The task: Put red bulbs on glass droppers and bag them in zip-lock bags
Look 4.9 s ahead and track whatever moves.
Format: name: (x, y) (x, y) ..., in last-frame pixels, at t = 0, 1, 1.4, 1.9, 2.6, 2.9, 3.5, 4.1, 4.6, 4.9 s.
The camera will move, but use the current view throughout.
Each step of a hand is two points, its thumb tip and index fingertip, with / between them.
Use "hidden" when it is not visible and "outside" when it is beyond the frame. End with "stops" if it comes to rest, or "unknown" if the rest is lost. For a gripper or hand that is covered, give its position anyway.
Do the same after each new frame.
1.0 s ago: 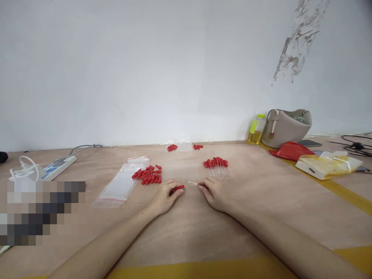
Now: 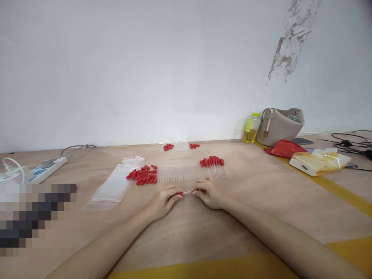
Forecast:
red rubber bulb: (180, 194) (182, 196) (194, 167) hidden hidden hidden hidden hidden hidden hidden
clear glass dropper tube: (188, 193) (189, 196) (201, 175) hidden hidden hidden hidden hidden hidden hidden
red rubber bulb: hidden hidden hidden hidden hidden hidden (170, 174) (178, 185) stops
clear glass dropper tube: hidden hidden hidden hidden hidden hidden (199, 175) (189, 185) stops
left hand: (182, 195)/(185, 195) (184, 198)/(187, 200) (177, 193)/(178, 180) (178, 194)/(170, 201) (157, 164)/(158, 166) (154, 166)/(157, 167) (171, 175)/(173, 168) (178, 186)/(177, 179) (181, 189)/(184, 185) (181, 189)/(184, 190)
right hand: (194, 192)/(193, 195) (191, 193)/(194, 202) (204, 176)/(204, 182) (210, 165)/(215, 171) (194, 172)/(196, 173) (195, 169)/(196, 169) (201, 177)/(199, 178) (195, 187)/(193, 189) stops

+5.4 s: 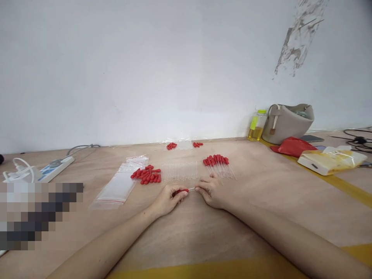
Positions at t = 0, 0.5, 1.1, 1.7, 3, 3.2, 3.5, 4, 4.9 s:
red rubber bulb: (184, 191) (183, 193) (180, 190) (219, 159) hidden hidden hidden hidden hidden
left hand: (188, 192)/(189, 197) (188, 195)/(189, 199) (184, 192)/(187, 188) (183, 194)/(172, 201) (182, 194)/(173, 201) (182, 194)/(173, 201) (182, 194)/(172, 201) (174, 182)/(170, 187) (159, 167)/(160, 167)
right hand: (197, 188)/(196, 191) (196, 191)/(197, 197) (197, 190)/(197, 195) (219, 163)/(221, 169) (209, 168)/(211, 175) (202, 167)/(204, 171) (199, 164)/(200, 167) (198, 167)/(199, 167) (219, 162)/(218, 161)

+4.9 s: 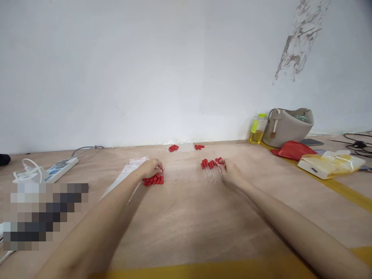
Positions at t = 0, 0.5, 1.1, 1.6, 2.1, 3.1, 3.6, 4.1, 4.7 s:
red rubber bulb: (159, 167) (183, 187) (183, 189) (184, 192) (185, 199) (214, 159) hidden hidden hidden
clear glass dropper tube: (220, 167) (201, 181) (194, 186) (193, 192) (195, 197) (217, 166) hidden hidden hidden
left hand: (162, 169)/(162, 169) (185, 190)/(184, 188) (186, 192)/(184, 188) (187, 194)/(188, 197) (191, 200)/(191, 203) (183, 193)/(183, 192) (183, 193)/(184, 193) (160, 174)/(156, 174) (179, 188)/(179, 189)
right hand: (221, 165)/(220, 163) (209, 184)/(206, 185) (201, 189)/(199, 191) (199, 193)/(198, 196) (199, 195)/(199, 199) (218, 165)/(220, 171) (204, 167)/(206, 170) (195, 170)/(195, 167) (209, 170)/(204, 169)

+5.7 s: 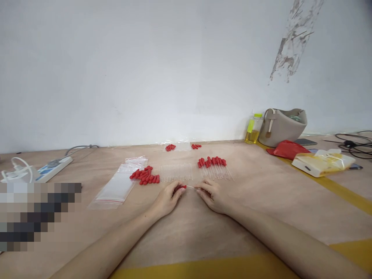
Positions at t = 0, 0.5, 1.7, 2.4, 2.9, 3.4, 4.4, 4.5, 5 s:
red rubber bulb: (182, 187) (185, 193) (209, 158) hidden hidden hidden hidden hidden hidden
clear glass dropper tube: (192, 188) (192, 192) (214, 167) hidden hidden hidden hidden hidden hidden
left hand: (184, 188)/(185, 190) (187, 194)/(189, 199) (181, 192)/(183, 192) (181, 193)/(183, 193) (155, 175)/(152, 177) (152, 175)/(149, 177) (183, 189)/(184, 192) (183, 189)/(184, 191) (185, 190)/(188, 189)
right hand: (199, 191)/(193, 189) (199, 192)/(193, 193) (217, 168)/(216, 172) (204, 165)/(207, 169) (190, 171)/(189, 169) unknown

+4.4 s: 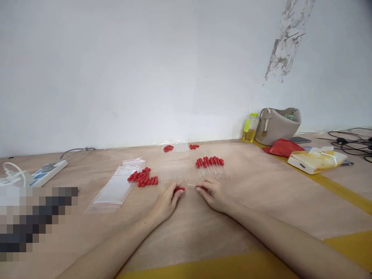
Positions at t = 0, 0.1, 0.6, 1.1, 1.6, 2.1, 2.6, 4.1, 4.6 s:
red rubber bulb: (180, 189) (181, 189) (182, 189) (184, 195) (183, 198) (189, 176) (204, 160) hidden hidden
clear glass dropper tube: (194, 186) (192, 188) (190, 190) (191, 194) (192, 197) (198, 180) (208, 166) hidden hidden
red rubber bulb: hidden hidden hidden hidden hidden hidden hidden (167, 180) (180, 194)
left hand: (182, 190)/(183, 193) (181, 190)/(183, 192) (183, 191)/(186, 190) (186, 196)/(187, 199) (187, 199)/(187, 201) (178, 192)/(179, 182) (179, 195)/(184, 190) (163, 182)/(165, 184) (182, 196)/(184, 195)
right hand: (200, 189)/(195, 188) (198, 191)/(193, 189) (197, 192)/(191, 190) (197, 193)/(195, 196) (194, 196)/(196, 200) (204, 183)/(199, 182) (208, 165)/(210, 170) (184, 169)/(185, 166) unknown

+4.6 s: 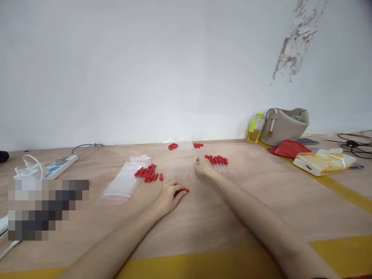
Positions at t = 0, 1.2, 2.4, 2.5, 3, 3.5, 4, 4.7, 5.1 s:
red rubber bulb: (184, 190) (187, 189) (200, 170) (208, 161) hidden hidden hidden hidden hidden
clear glass dropper tube: hidden (195, 189) (208, 177) (214, 169) hidden hidden hidden hidden hidden
left hand: (186, 191)/(188, 191) (189, 190)/(191, 194) (185, 190)/(188, 181) (185, 191)/(189, 188) stops

